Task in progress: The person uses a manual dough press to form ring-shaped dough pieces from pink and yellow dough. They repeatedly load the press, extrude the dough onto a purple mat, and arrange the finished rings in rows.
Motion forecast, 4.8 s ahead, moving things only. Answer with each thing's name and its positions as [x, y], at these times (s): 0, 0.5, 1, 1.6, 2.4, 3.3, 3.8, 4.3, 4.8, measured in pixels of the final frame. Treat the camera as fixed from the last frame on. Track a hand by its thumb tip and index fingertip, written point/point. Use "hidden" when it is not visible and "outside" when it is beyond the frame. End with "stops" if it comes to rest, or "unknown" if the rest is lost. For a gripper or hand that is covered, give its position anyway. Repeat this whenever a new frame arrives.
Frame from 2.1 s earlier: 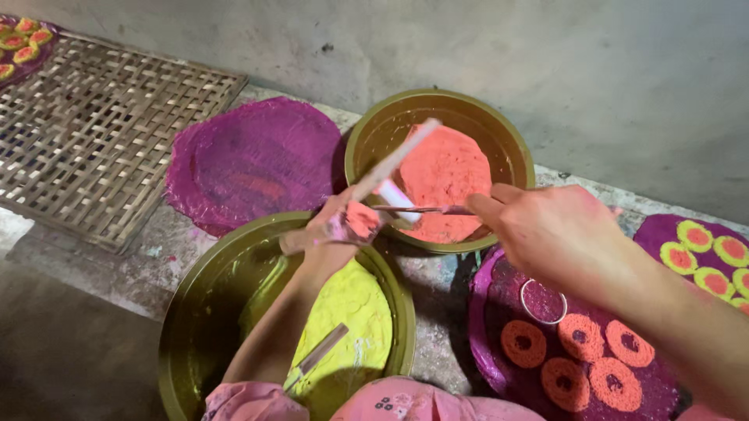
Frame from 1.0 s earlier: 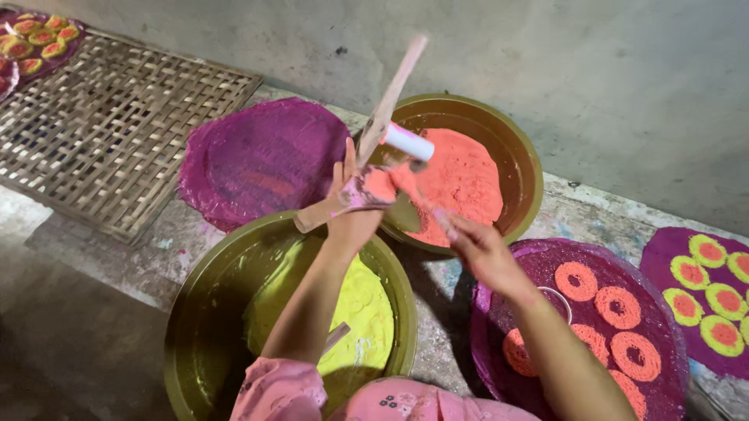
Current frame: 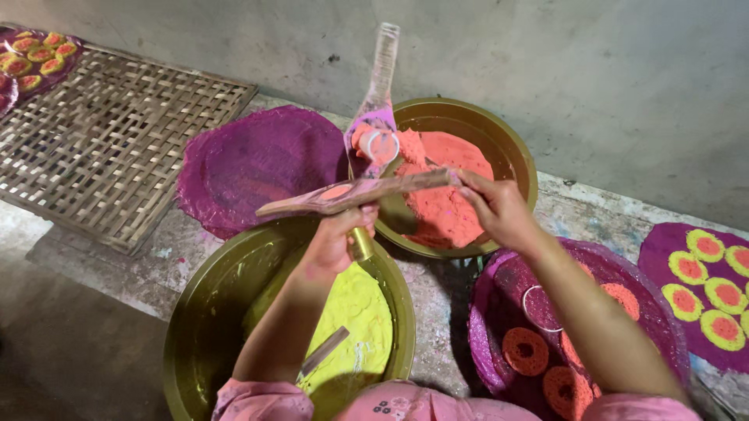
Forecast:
pink-stained wooden dough press: [357, 181] [340, 156] [454, 275] [451, 395] outside outside [658, 386] [626, 350] [570, 329]
knife smeared with pink dough: [442, 170] [460, 201] [419, 203] stops
white ring mould: [543, 308] [543, 308] [543, 308] [543, 308] [543, 308] [536, 344] stops
round tray lined with purple mesh mat: [577, 333] [577, 333] [577, 333] [577, 333] [571, 338] [562, 339] stops
left hand: [367, 216]/[372, 202] [366, 186]/[367, 184] [438, 319]/[452, 286] outside/[477, 402] [519, 269]/[501, 238] [534, 379]/[514, 315] [559, 327]/[548, 284] [535, 268]/[557, 259] [488, 248]/[502, 249]
right hand: [462, 190]/[455, 169] [462, 207]/[446, 193] [521, 241]/[508, 189] outside/[505, 410] outside outside outside/[626, 420] [684, 379]/[631, 396] [608, 348]/[605, 401]

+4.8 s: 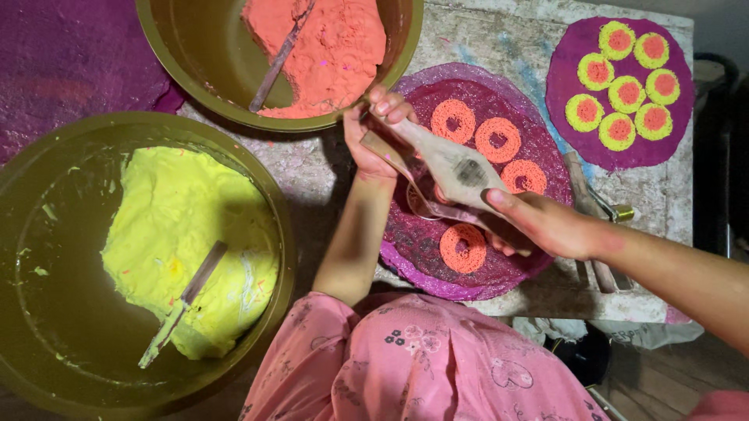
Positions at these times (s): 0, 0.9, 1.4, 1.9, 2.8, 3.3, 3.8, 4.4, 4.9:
pink-stained wooden dough press: [459, 181] [474, 186] [638, 212] [657, 261] [493, 290] [456, 272] [452, 249] [485, 238] [655, 255]
white ring mould: [428, 198] [428, 198] [435, 198] [426, 225] [419, 260] [419, 260] [419, 260] [419, 260] [426, 251]
left hand: [358, 104]/[374, 101] [381, 104]/[395, 108] [443, 224]/[406, 167] [431, 251]/[393, 200] [358, 183]/[418, 163] [311, 174]/[351, 193] [309, 151]/[349, 173] [359, 162]/[388, 161] [435, 270]/[400, 214]
right hand: [496, 192]/[496, 241] [511, 195]/[519, 236] [677, 258]/[602, 206] [686, 304]/[601, 254] [524, 256]/[497, 283] [483, 247]/[495, 280] [470, 234]/[482, 245] [513, 225]/[512, 229] [673, 298]/[594, 267]

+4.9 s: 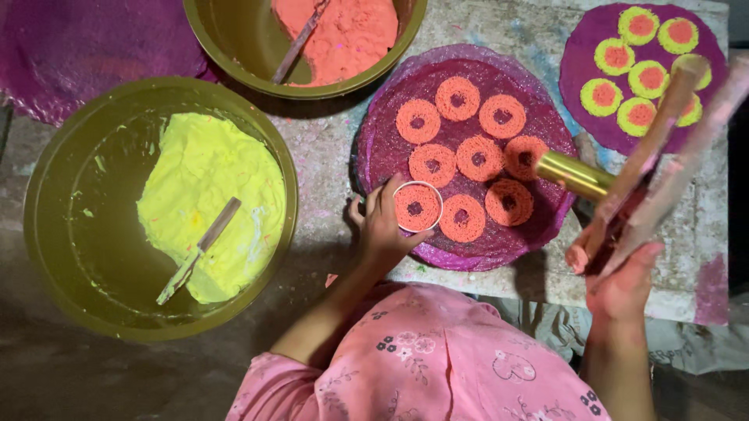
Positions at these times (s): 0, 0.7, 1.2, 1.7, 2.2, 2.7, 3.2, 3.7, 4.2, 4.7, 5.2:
pink-stained wooden dough press: [632, 193] [701, 254] [673, 241] [673, 241] [673, 241] [673, 241] [673, 241] [673, 241] hidden hidden hidden
grey yellow-stained dough press: [602, 198] [602, 198] [603, 203] [472, 201] [440, 180] [454, 147] [458, 137] [421, 105] [267, 330] [119, 304] [82, 248]
white ring mould: [417, 207] [340, 233] stops
left hand: [432, 236]/[397, 177] [358, 250]/[316, 216] [385, 228]/[365, 190] [414, 119]/[436, 100] [367, 106]/[377, 127] [382, 58]/[390, 81] [393, 50]/[400, 73] [384, 158]/[362, 93] [287, 282]/[291, 288] [79, 337]/[120, 306] [112, 271]/[96, 254]
right hand: [667, 256]/[593, 235] [673, 271]/[718, 300] [595, 237]/[644, 228] [531, 228]/[504, 240] [473, 192]/[482, 212] [491, 165]/[486, 195] [491, 147]/[495, 163] [452, 147]/[447, 153] [302, 320]/[282, 263] [214, 268]/[207, 240] [209, 233]/[199, 225]

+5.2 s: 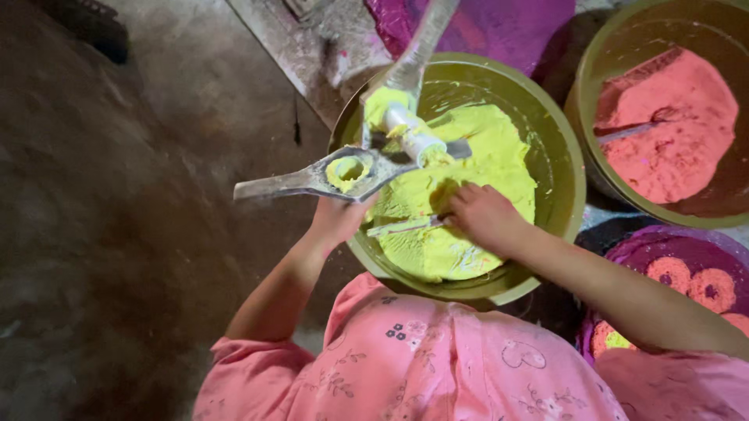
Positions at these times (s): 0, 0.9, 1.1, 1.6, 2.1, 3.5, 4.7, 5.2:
grey yellow-stained dough press: [369, 152] [352, 159] [357, 162] [434, 185] [445, 188] [406, 143] [423, 98] [404, 87]
knife smeared with yellow dough: [421, 223] hidden hidden [511, 203] [493, 208] [484, 173] [480, 137] [455, 188]
left hand: [381, 192]/[378, 167] [375, 177]/[356, 145] [380, 177]/[358, 142] [442, 204]/[440, 160] [460, 221]/[456, 184] [422, 164]/[409, 116] [422, 133]/[412, 85] [417, 150]/[421, 124]
right hand: [455, 222]/[452, 208] [420, 214]/[426, 218] [443, 242]/[436, 239] [551, 215]/[530, 209] [546, 246]/[530, 224] [589, 219]/[557, 186] [504, 184]/[493, 155] [500, 205]/[500, 158]

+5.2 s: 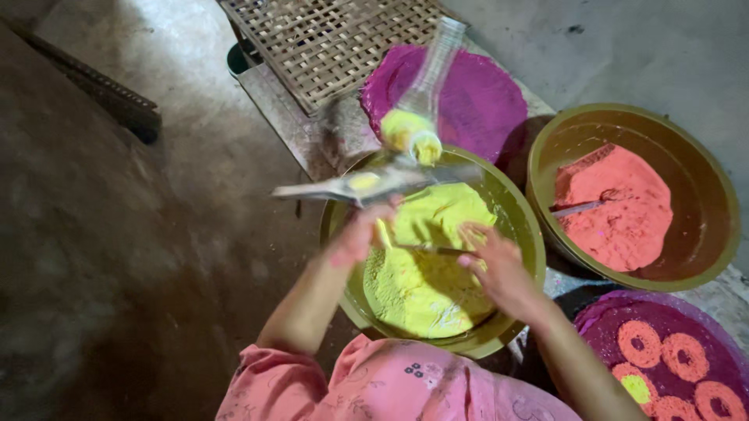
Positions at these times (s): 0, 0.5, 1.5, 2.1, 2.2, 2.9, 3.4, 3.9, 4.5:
grey yellow-stained dough press: [386, 164] [462, 263] outside outside outside outside outside outside outside
round tray lined with purple mesh mat: [667, 372] [667, 372] [667, 372] [655, 407] [656, 404] [663, 397] stops
left hand: [396, 212]/[400, 192] [442, 279]/[448, 260] [567, 373]/[589, 324] [545, 367]/[550, 326] [559, 343]/[574, 309] [719, 367]/outside [657, 320]/[676, 332] [731, 371]/outside [731, 378]/outside
right hand: [465, 257]/[464, 219] [526, 265]/[543, 193] outside/[685, 399] outside outside outside outside outside outside

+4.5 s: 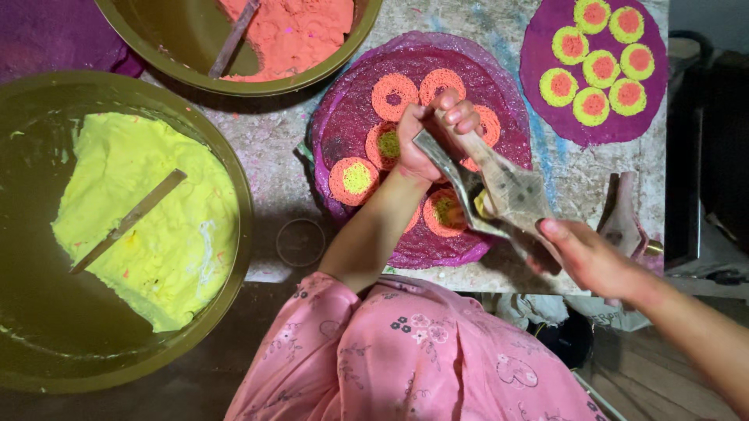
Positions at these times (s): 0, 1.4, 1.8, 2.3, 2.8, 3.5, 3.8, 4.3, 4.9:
grey yellow-stained dough press: [501, 196] [552, 160] [536, 164] [549, 100] [529, 87] [587, 175] [593, 171] [459, 145] [407, 117]
round tray lined with purple mesh mat: [421, 150] [421, 150] [421, 150] [421, 150] [421, 150] [432, 166] [443, 164] stops
left hand: [422, 103]/[440, 105] [486, 20]/[518, 39] [474, 44]/[494, 69] outside outside [379, 58]/[382, 51] [348, 129]/[357, 108] [340, 136]/[336, 101] [305, 20]/[327, 47]
right hand: [543, 224]/[525, 254] [604, 184]/[557, 204] [573, 191]/[556, 230] [595, 128]/[560, 169] [562, 116]/[556, 154] [608, 234]/[540, 206] [609, 227]/[540, 197] [508, 161]/[464, 186] [445, 126]/[456, 152]

